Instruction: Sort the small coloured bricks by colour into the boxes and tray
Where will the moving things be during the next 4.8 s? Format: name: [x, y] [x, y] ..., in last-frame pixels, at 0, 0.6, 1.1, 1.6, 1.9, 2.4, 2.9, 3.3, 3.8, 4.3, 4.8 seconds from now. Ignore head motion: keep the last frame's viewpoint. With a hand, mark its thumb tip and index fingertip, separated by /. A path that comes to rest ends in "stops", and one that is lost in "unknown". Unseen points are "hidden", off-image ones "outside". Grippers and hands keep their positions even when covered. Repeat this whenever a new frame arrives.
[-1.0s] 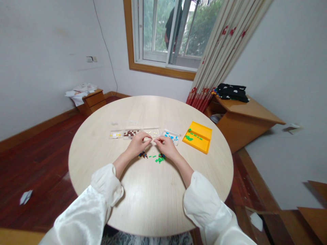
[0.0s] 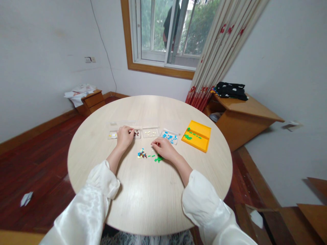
small cream brick: hidden hidden [152, 139] [152, 139] [152, 139] [152, 139] [152, 140] [147, 136] [152, 139] [144, 131] [144, 130]
left hand: [134, 130]/[135, 131] [137, 131]/[138, 133] [151, 140]/[152, 142] [152, 140]/[153, 142] [152, 140]/[153, 142] [153, 141]/[153, 144] [153, 142]/[152, 144] [148, 136]/[148, 140] [154, 141]/[154, 143] [143, 132]/[145, 132] [142, 131]/[144, 133]
right hand: [153, 145]/[151, 147] [153, 151]/[153, 152] [153, 140]/[152, 141] stops

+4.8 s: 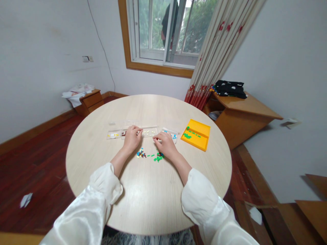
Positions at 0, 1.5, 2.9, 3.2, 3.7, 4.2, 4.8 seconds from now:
small green brick: hidden [159, 132] [187, 136] [185, 135] hidden hidden hidden
left hand: [141, 131]/[143, 132] [149, 139]/[147, 143] stops
right hand: [155, 140]/[152, 140] [159, 133]/[159, 133] [188, 137]/[186, 138] [186, 136]/[183, 136] [188, 132]/[184, 131] [163, 149]/[160, 151] [162, 153]/[159, 155]

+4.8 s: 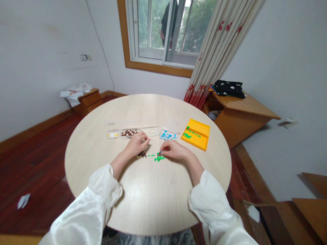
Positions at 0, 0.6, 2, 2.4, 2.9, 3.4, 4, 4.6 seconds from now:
small blue brick: [161, 153] [156, 143] [173, 130] [174, 132] [173, 136] [172, 136] hidden hidden
left hand: [149, 139]/[147, 143] [153, 141]/[152, 145] [151, 138]/[151, 141] [151, 138]/[151, 141] [151, 138]/[151, 142] [151, 138]/[151, 142] [150, 136]/[148, 141] [141, 131]/[136, 138]
right hand: [163, 153]/[160, 155] [157, 145]/[155, 146] [173, 132]/[172, 130] [176, 134]/[174, 133] [175, 137]/[172, 136] [174, 137]/[172, 137] [174, 136]/[168, 136] [159, 148]/[156, 149]

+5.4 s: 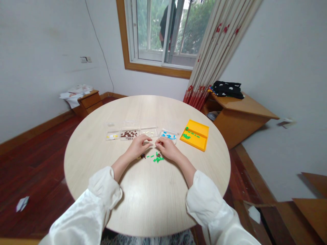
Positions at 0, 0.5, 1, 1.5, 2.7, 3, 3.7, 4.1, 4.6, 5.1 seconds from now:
small cream brick: [155, 144] [154, 143] [149, 139] [143, 133] hidden hidden hidden hidden hidden hidden
small cream brick: hidden hidden hidden hidden [158, 142] [156, 142] [147, 134] [143, 132] hidden hidden
left hand: [151, 144]/[152, 142] [153, 144]/[154, 144] [149, 139]/[149, 140] [142, 134]/[143, 134] [153, 142]/[153, 140] [157, 144]/[156, 143] [146, 135]/[147, 136] [142, 132]/[143, 134] stops
right hand: [156, 144]/[155, 147] [156, 144]/[154, 146] [159, 144]/[158, 147] [163, 152]/[159, 154] [160, 143]/[158, 144] [158, 142]/[157, 145] [160, 142]/[158, 144] [159, 143]/[157, 144] [158, 144]/[156, 146] [158, 145]/[156, 147]

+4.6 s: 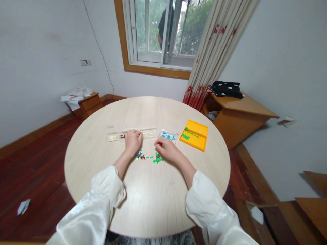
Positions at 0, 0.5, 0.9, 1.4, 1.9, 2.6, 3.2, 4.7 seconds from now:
left hand: [141, 134]/[142, 135] [142, 133]/[143, 135] [143, 135]/[144, 138] [141, 133]/[139, 140] [144, 135]/[141, 142] [156, 143]/[156, 147] [155, 143]/[155, 145] [149, 142]/[150, 138]
right hand: [157, 145]/[155, 147] [157, 146]/[155, 148] [164, 145]/[161, 147] [169, 158]/[168, 157] [165, 147]/[162, 148] [156, 141]/[155, 142] [157, 140]/[155, 139] [157, 140]/[156, 143]

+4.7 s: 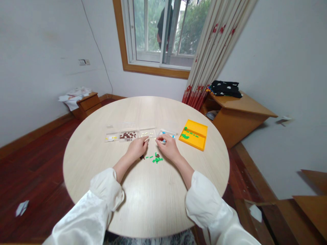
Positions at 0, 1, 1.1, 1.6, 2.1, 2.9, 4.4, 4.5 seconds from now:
clear plastic box of cream bricks: [147, 133] [151, 140] stops
left hand: [148, 141]/[149, 137] [148, 144]/[149, 145] [148, 145]/[149, 146] [148, 144]/[149, 145] [147, 144]/[147, 145] [147, 143]/[148, 144] [148, 143]/[150, 143] [150, 144]/[152, 144]
right hand: [157, 140]/[156, 142] [160, 139]/[158, 140] [160, 139]/[158, 139] [160, 139]/[157, 140] [163, 153]/[157, 156] [160, 155]/[156, 157] [157, 156]/[156, 157] [157, 153]/[155, 154]

